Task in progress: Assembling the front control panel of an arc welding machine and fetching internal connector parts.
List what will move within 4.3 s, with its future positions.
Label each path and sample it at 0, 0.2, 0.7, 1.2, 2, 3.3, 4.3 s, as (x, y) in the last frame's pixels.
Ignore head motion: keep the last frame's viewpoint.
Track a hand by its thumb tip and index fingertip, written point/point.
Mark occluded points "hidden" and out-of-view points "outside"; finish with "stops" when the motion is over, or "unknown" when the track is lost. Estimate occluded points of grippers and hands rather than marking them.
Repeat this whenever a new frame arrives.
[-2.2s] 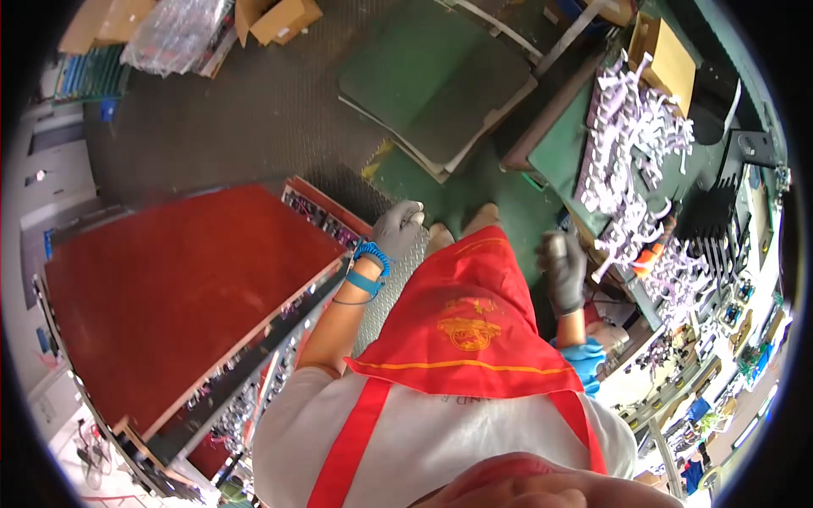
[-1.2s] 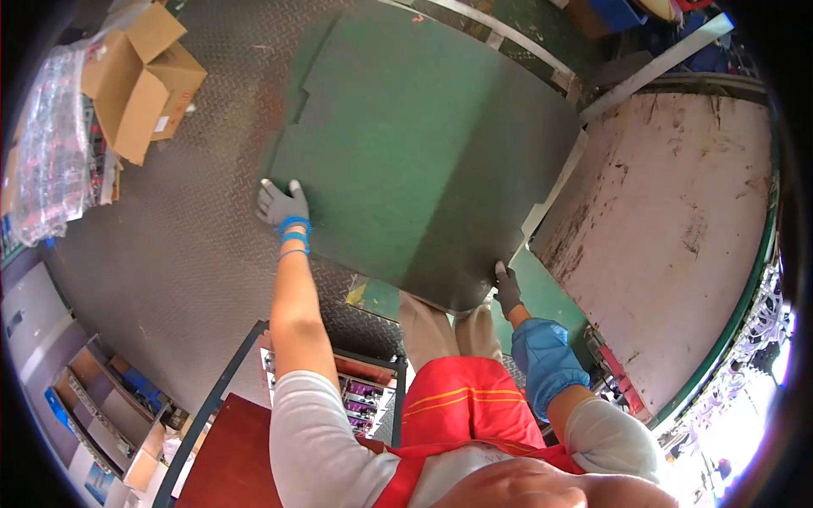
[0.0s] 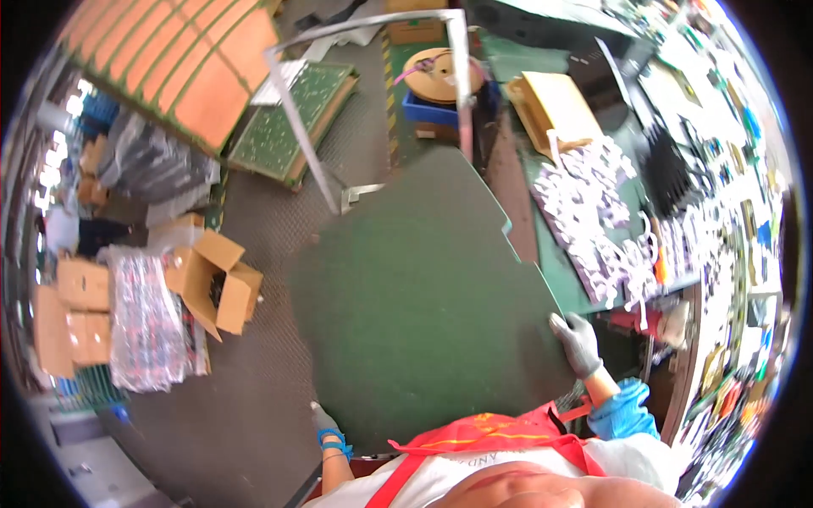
dark green work board: (429, 305) (458, 259) (719, 245) (728, 297) (704, 306) (729, 285) (729, 285)
black wired front panel: hidden hidden hidden (706, 152) (706, 152) (657, 134) (729, 283)
black wired front panel: hidden hidden hidden hidden (715, 207) (715, 207) (731, 325)
left hand: (312, 400)/(323, 404) (289, 397)/(296, 387) (604, 210)/(589, 197) (713, 207)/(704, 211) (695, 237)/(684, 235) (649, 134)/(639, 136) (727, 308)/(729, 307)
right hand: (554, 318)/(563, 333) (618, 328)/(610, 336) (715, 363)/(708, 354) (709, 403)/(706, 395) (689, 399)/(673, 405) (729, 239)/(727, 242) (717, 325)/(719, 320)

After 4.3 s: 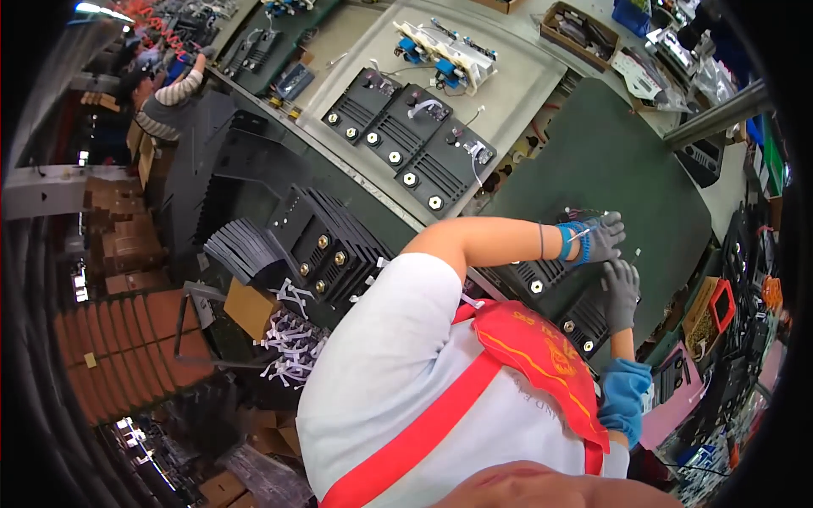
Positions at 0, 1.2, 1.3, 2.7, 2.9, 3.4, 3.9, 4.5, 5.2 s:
dark green work board: (610, 197) (601, 226) (595, 221) (502, 163) (475, 129) stops
black wired front panel: (549, 260) (400, 147) stops
black wired front panel: (591, 317) (418, 179) stops
black front panel with white label: (668, 381) (668, 381) (668, 381) (668, 381) (668, 381) (657, 383) (656, 380) (518, 345) (235, 252)
left hand: (605, 252)/(613, 245) (480, 201)/(476, 193) (479, 202)/(474, 193) (493, 308)/(494, 297) (499, 312)/(502, 303) (611, 352)/(609, 346) (611, 384)/(609, 375) (465, 359)/(452, 346) (246, 265)/(265, 254)
right hand: (603, 282)/(606, 271) (619, 342)/(627, 348) (618, 343)/(626, 349) (533, 253)/(544, 257) (519, 259)/(529, 266) (650, 408)/(654, 410) (656, 400)/(649, 393) (566, 323)/(545, 356) (255, 289)/(261, 250)

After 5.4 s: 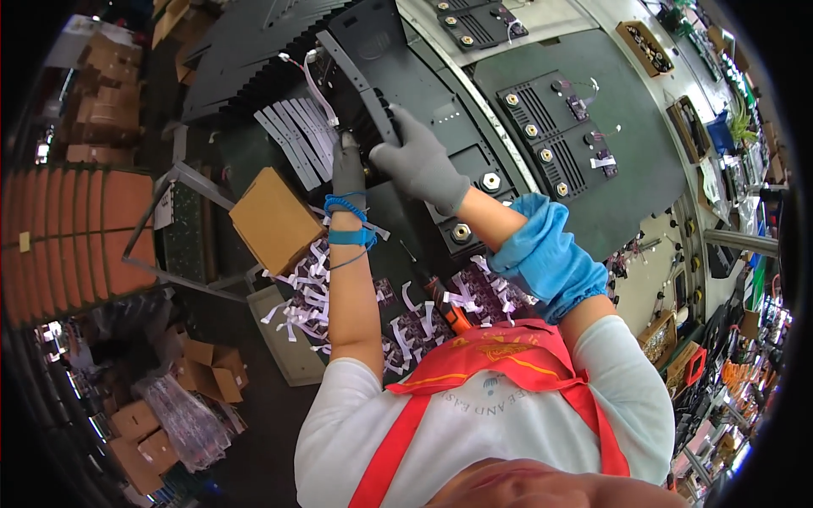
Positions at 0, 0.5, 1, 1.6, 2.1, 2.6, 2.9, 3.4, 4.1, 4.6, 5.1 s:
black wired front panel: (483, 27) (483, 27) (483, 27) (483, 27) (483, 27) (483, 27) (492, 31) (484, 36) (353, 100) (369, 114) (369, 114)
black front panel with white label: (360, 91) (320, 80) (322, 99) (349, 119) (359, 108) (354, 117) (342, 121) (337, 117) (337, 114) (349, 119) (349, 119)
bent vented metal cover: (400, 63) (400, 63) (400, 63) (400, 63) (381, 69) (387, 59) stops
stack of black unwired front panels: (470, 197) (470, 197) (454, 167) (453, 180) (453, 180) (453, 180) (453, 180) (453, 180) (453, 180) (453, 180) (465, 193)
left hand: (340, 134)/(347, 132) (333, 75)/(339, 74) (338, 111)/(337, 115) (380, 147)/(352, 147) (390, 145)/(370, 143) (385, 150)/(366, 146) (373, 153)/(351, 150) (365, 138)/(351, 139) (369, 137)/(345, 133) (382, 161)/(346, 154) (444, 230)/(422, 210)
right hand: (368, 148)/(386, 112) (349, 107)/(336, 90) (409, 129)/(430, 129) (427, 94)/(429, 93) (422, 44)/(421, 41) (468, 17)/(477, 14) (500, 44)/(522, 49) (497, 20)/(499, 21) (347, 107)/(361, 96) (368, 106)/(381, 106) (410, 156)/(409, 146)

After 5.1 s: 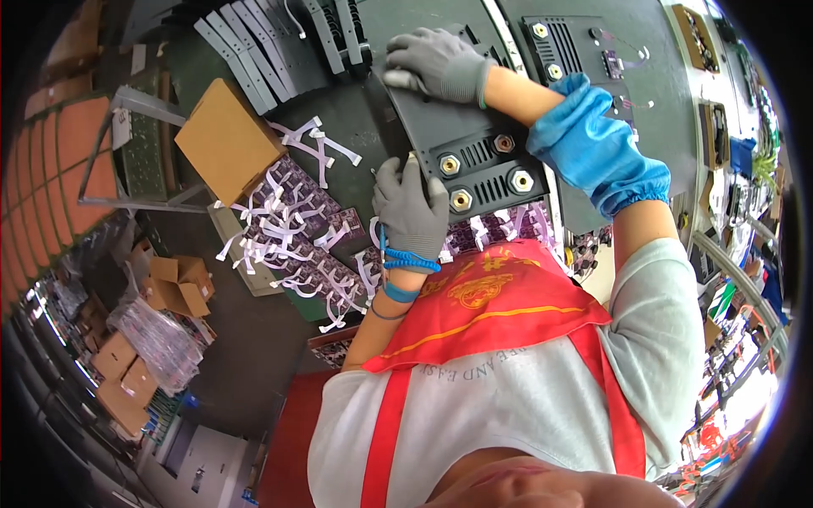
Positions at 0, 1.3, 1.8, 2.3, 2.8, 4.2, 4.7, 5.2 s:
dark green work board: (610, 95) (635, 108) (630, 137) stops
beige work board: (244, 254) (244, 254) (244, 254) (244, 254) (244, 254) (302, 272) (300, 273) (251, 210)
left hand: (427, 174)/(402, 145) (390, 169)/(365, 150) (365, 270)/(338, 250) (324, 397)/(303, 385) (307, 393)/(308, 383) (241, 300)/(247, 302) (283, 336)/(297, 331) (219, 375)/(220, 354)
right hand: (393, 74)/(393, 60) (559, 174)/(551, 183) (558, 155)/(564, 161) (472, 345)/(466, 341) (352, 379)/(359, 372) (329, 340)/(342, 342) (265, 380)/(274, 365) (392, 435)/(396, 415)

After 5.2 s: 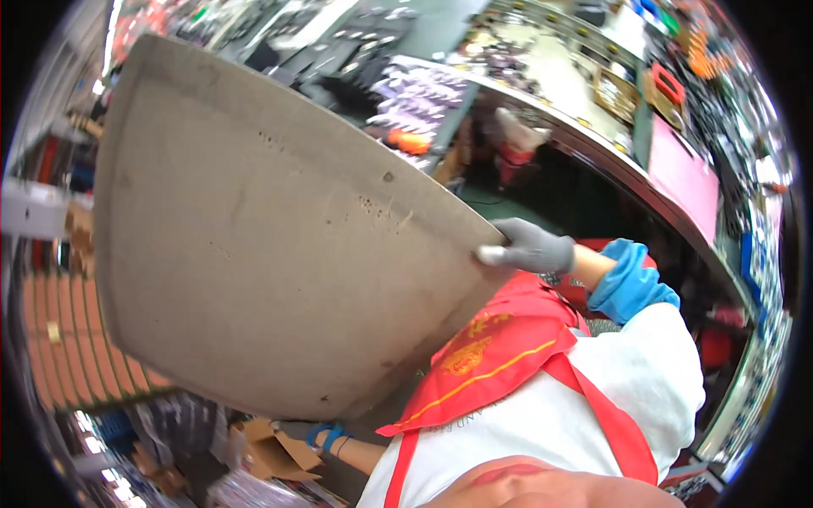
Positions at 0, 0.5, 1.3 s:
beige work board: (286, 235) (435, 94) (529, 105)
left hand: (282, 422)/(287, 407) (250, 145)/(270, 155) (433, 75)/(428, 85)
right hand: (478, 264)/(470, 251) (620, 152)/(604, 167) (621, 147)/(619, 155)

